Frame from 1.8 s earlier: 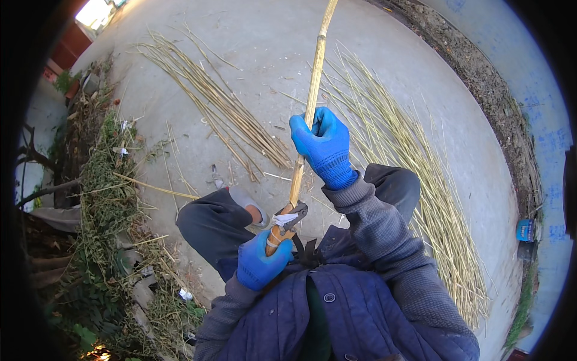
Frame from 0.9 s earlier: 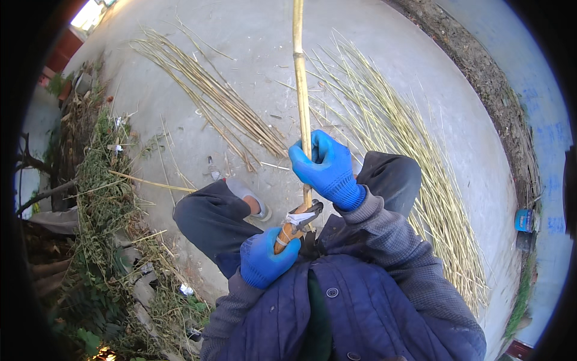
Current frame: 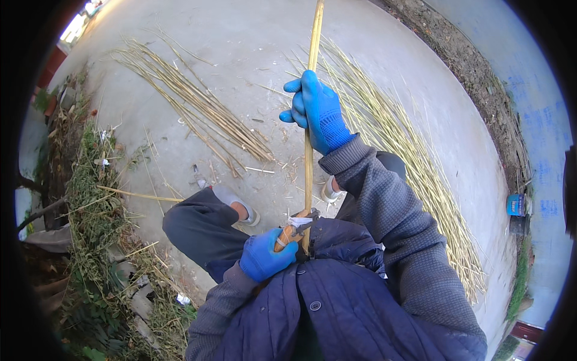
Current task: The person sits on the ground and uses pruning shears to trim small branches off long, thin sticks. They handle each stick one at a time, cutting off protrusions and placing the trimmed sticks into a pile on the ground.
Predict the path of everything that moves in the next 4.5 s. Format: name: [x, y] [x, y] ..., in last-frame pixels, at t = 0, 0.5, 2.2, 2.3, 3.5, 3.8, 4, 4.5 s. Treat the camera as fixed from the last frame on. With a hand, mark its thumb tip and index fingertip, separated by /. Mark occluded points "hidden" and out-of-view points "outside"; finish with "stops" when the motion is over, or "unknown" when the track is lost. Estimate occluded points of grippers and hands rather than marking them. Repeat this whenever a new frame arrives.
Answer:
pruning shears with wooden handle: [288, 236] [289, 241] [274, 147] [275, 149] [286, 169] [210, 153] [239, 150] [232, 159]
long yellowish stick: [310, 99] [292, 110] [296, 128] [296, 128] [283, 116] [271, 178] [279, 156] [279, 170]
left hand: [293, 244]/[286, 240] [302, 250]/[295, 251] [286, 142]/[288, 139] [286, 143]/[288, 140] [297, 165]/[297, 160] [225, 145]/[228, 145] [252, 147]/[256, 143] [240, 151]/[244, 147]
right hand: [309, 72]/[289, 90] [284, 79]/[270, 103] [356, 218]/[345, 205] [349, 208]/[336, 199] [325, 174]/[310, 178] [360, 254]/[352, 248] [363, 244]/[352, 232] [329, 219]/[323, 220]

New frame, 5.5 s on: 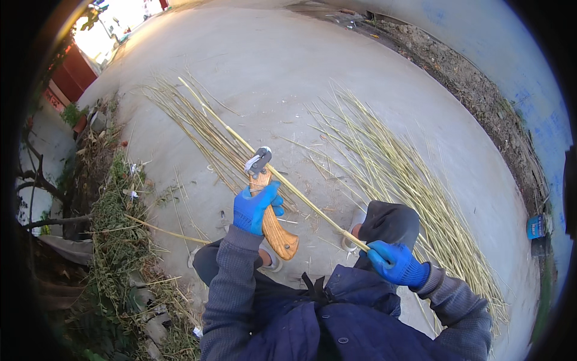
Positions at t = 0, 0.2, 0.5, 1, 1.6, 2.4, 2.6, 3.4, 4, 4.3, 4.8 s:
pruning shears with wooden handle: [261, 194] [288, 215] [257, 198] [229, 193] [144, 194] [219, 179] [244, 194] [292, 237] [230, 197] [221, 203] [226, 206]
long yellowish stick: [311, 206] [319, 212] [319, 212] [321, 242] [327, 249] [444, 253] [439, 270] hidden hidden hidden hidden
left hand: [273, 191]/[274, 188] [294, 206]/[295, 203] [267, 191]/[268, 188] [245, 190]/[246, 186] [145, 186]/[147, 182] [252, 202]/[253, 201] [268, 211]/[267, 209] [303, 245]/[300, 235] [240, 196]/[244, 195] [229, 203]/[232, 200] [231, 207]/[235, 205]
right hand: [371, 256]/[367, 255] [363, 254]/[358, 254] [378, 265]/[375, 262] [381, 280]/[379, 277] [439, 293]/[439, 290] [452, 267]/[453, 267] [466, 290]/[467, 290] [325, 217]/[316, 205] [317, 210]/[316, 211] [298, 206]/[303, 201] [274, 215]/[279, 210]

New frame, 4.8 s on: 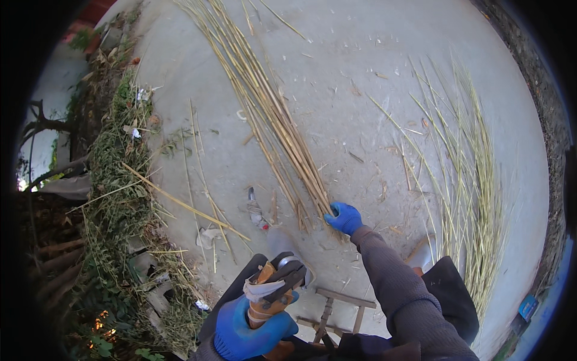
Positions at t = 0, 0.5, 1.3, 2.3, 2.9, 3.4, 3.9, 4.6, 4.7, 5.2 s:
pruning shears with wooden handle: [268, 302] [267, 299] [250, 280] outside outside outside outside outside outside [327, 354]
long thin tan stick: [284, 122] [285, 119] [309, 218] hidden outside hidden hidden [493, 344] [474, 332] [393, 338]
left hand: [279, 319]/[284, 295] [282, 308]/[285, 290] [260, 280]/[266, 264] outside outside outside outside outside outside outside/[368, 327]
right hand: [325, 215]/[333, 206] [353, 226]/[356, 218] [393, 350]/[376, 345] outside outside unknown

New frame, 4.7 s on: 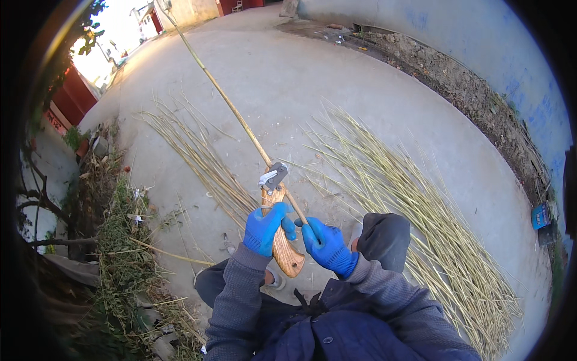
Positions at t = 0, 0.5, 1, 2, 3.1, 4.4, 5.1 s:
pruning shears with wooden handle: [274, 209] [229, 182] [274, 213] [283, 242] [196, 218] [164, 234] [232, 216]
long thin tan stick: [262, 153] [274, 202] [295, 204] [293, 220] [296, 260] [377, 219] [422, 252]
left hand: [281, 205]/[288, 207] [233, 174]/[241, 177] [275, 201]/[283, 203] [277, 227]/[286, 229] [195, 207]/[199, 206] [160, 225]/[167, 222] [243, 210]/[244, 211]
right hand: [303, 230]/[302, 222] [349, 278]/[351, 275] [331, 242]/[324, 234] [319, 249]/[314, 251] [388, 305]/[383, 303] [433, 250]/[434, 247] [413, 239]/[413, 242]

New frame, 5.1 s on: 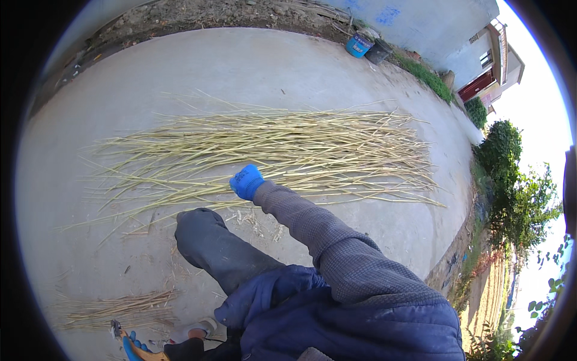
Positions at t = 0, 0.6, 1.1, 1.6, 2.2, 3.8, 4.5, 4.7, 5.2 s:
pruning shears with wooden handle: [129, 344] outside outside outside outside outside outside outside outside
long thin tan-green stick: hidden hidden [114, 302] [106, 307] [94, 335] [86, 360] hidden hidden [66, 313]
left hand: [125, 334]/[128, 327] [128, 359]/[132, 350] outside outside outside/[134, 353] outside outside outside outside/[144, 355]
right hand: [237, 186]/[240, 186] [153, 184]/[154, 174] [169, 291]/[167, 285] [156, 293]/[157, 290] [157, 312]/[168, 315] outside unknown

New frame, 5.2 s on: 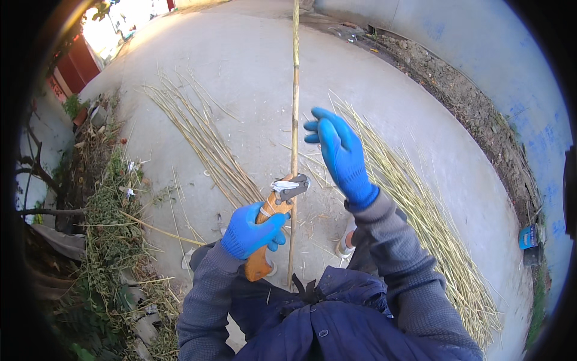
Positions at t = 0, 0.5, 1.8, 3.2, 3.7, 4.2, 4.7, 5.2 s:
pruning shears with wooden handle: [270, 213] [293, 191] [229, 176] [199, 178] [277, 211] [147, 174] [123, 203] [205, 197]
long thin tan-green stick: [295, 126] [298, 141] [298, 204] [289, 236] [304, 205] [301, 243] [395, 203] [417, 245]
left hand: [282, 218]/[282, 215] [301, 183]/[302, 184] [232, 165]/[234, 163] [202, 167]/[205, 168] [278, 197]/[280, 197] [145, 163]/[145, 164] [119, 193]/[121, 192] [209, 189]/[212, 188]
right hand: [318, 126]/[309, 116] [320, 206]/[324, 202] [395, 281]/[391, 268] [382, 296]/[380, 288] [344, 246]/[340, 240] [418, 307]/[418, 304] [447, 277]/[448, 276] [416, 240]/[416, 242]

